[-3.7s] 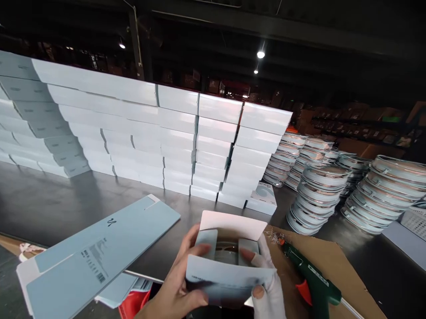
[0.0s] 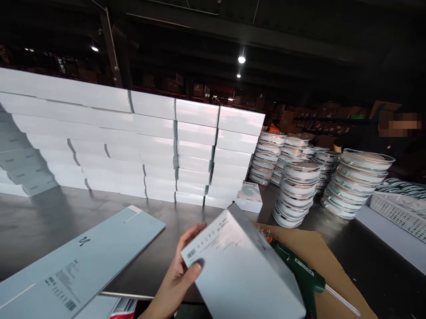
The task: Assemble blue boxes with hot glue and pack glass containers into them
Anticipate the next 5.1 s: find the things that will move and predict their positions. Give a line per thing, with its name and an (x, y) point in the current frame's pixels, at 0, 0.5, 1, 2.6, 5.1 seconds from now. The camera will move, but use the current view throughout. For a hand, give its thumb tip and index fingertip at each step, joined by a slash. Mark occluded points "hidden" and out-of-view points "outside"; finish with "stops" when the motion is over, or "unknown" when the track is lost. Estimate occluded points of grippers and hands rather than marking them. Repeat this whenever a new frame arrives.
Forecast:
light blue cardboard box: (243, 270) (264, 185) (252, 185) stops
light blue cardboard box: (77, 264) (77, 264) (77, 264) (221, 251) hidden
left hand: (191, 255)/(193, 229) (182, 250)/(185, 251) (110, 231)/(107, 228) (193, 264)/(194, 222) unknown
right hand: (247, 288)/(256, 264) (264, 198)/(271, 192) (256, 198)/(256, 188) (258, 253)/(266, 213) (299, 268)/(294, 277)

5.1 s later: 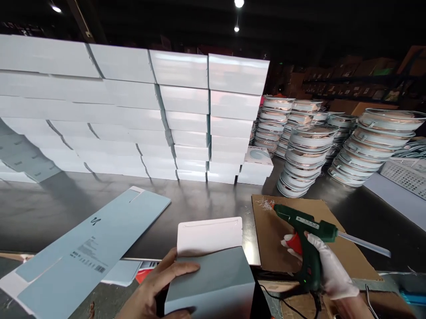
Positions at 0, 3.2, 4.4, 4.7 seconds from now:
round glass container: (313, 136) (212, 225) hidden hidden
right hand: (306, 235)/(299, 242) (238, 246)/(235, 216) (285, 247)/(290, 240) (311, 251)/(315, 245)

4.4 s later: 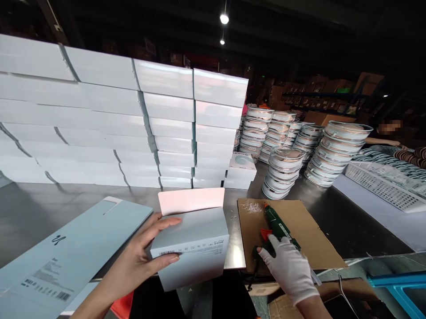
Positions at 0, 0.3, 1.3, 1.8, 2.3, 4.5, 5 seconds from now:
green hot glue gun: (280, 232) (286, 230) (227, 233) hidden hidden (284, 234) (284, 234)
light blue cardboard box: (192, 244) (192, 245) (211, 233) (206, 237) (206, 239) (246, 156) (246, 156)
light blue cardboard box: (63, 261) (63, 261) (63, 261) (63, 261) (63, 261) (75, 262) (157, 283)
left hand: (179, 245)/(182, 222) (178, 249)/(180, 223) (205, 246)/(204, 218) (191, 242)/(192, 217) (182, 259)/(189, 228) (85, 216)/(56, 232) (137, 269)/(134, 268)
right hand: (267, 245)/(272, 238) (290, 246)/(293, 240) (230, 252)/(226, 257) unknown

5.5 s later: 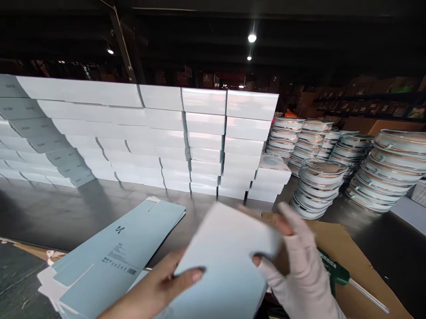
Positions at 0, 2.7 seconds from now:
green hot glue gun: (333, 270) (326, 299)
light blue cardboard box: (223, 266) (222, 293)
left hand: (203, 274)/(215, 248) (201, 312)/(205, 274)
right hand: (260, 257)/(271, 226) (306, 299)/(294, 302)

